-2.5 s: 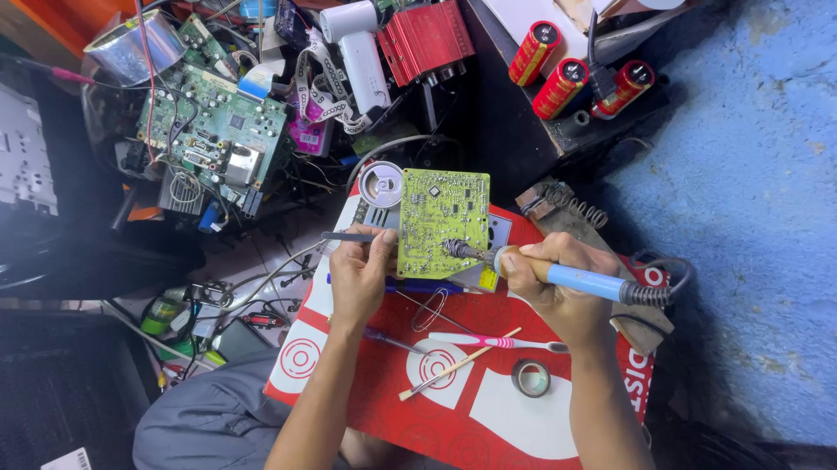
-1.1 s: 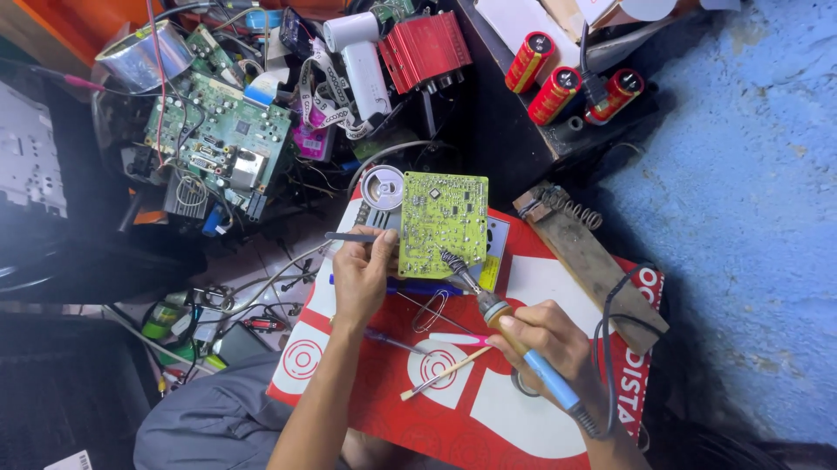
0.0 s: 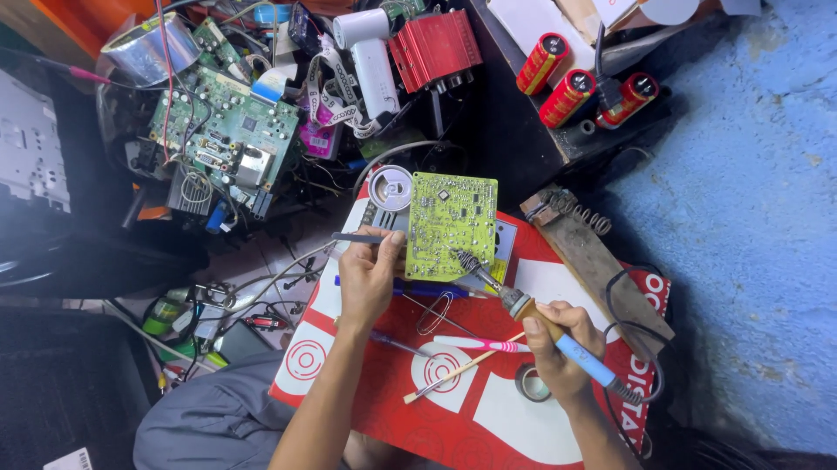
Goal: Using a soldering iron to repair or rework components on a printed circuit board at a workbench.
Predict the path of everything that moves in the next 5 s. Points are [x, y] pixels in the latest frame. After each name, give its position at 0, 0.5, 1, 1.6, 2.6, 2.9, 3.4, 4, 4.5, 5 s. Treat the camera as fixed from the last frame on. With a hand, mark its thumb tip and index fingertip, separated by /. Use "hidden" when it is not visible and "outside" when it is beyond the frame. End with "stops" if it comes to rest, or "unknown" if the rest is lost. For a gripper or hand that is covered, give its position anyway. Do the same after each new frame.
blue-handled soldering iron: [541, 324] [555, 294] [559, 239] [557, 220] [551, 220] [555, 220] [557, 222] [556, 219] [556, 221] [553, 232]
right hand: [532, 321]/[543, 314] [552, 286]/[548, 286] [555, 232]/[552, 233] [562, 206]/[548, 214] [551, 206]/[540, 217] [558, 205]/[546, 220] [560, 205]/[548, 217] [558, 203]/[548, 220] [554, 207]/[546, 223] [554, 217]/[550, 229]

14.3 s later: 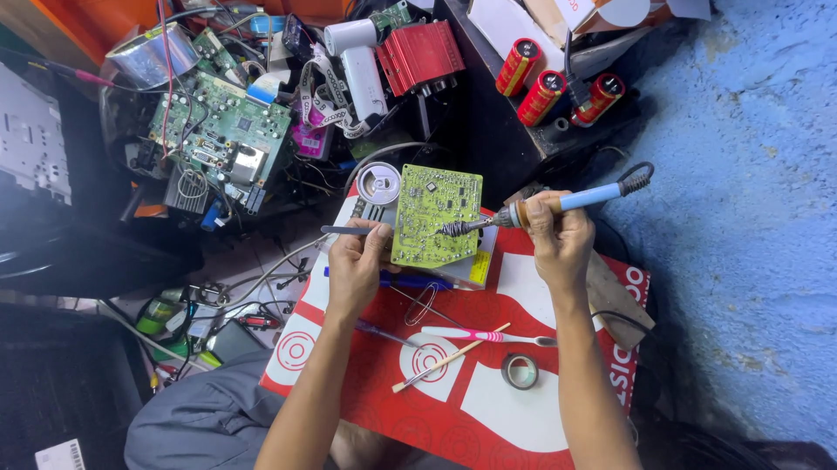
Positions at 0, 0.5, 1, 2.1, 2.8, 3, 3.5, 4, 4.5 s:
blue-handled soldering iron: [536, 209] [538, 222] [547, 247] [539, 268] [533, 282] stops
right hand: [536, 197]/[530, 210] [540, 213]/[529, 219] [550, 239]/[542, 235] [539, 268]/[535, 260] [519, 291]/[524, 282] [518, 293]/[522, 286] [529, 292]/[530, 283] stops

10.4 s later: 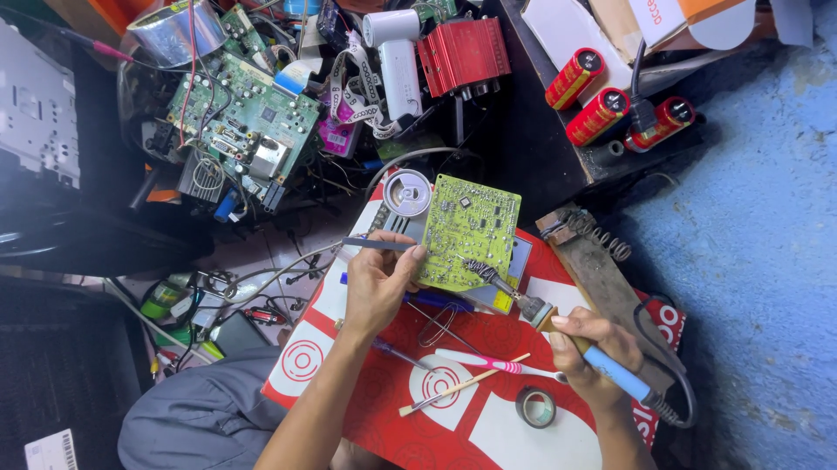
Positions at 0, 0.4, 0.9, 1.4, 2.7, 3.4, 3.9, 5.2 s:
right hand: [558, 332]/[560, 330] [575, 318]/[570, 311] [561, 327]/[566, 321] [566, 328]/[564, 322] [548, 336]/[550, 328] [555, 331]/[556, 324] stops

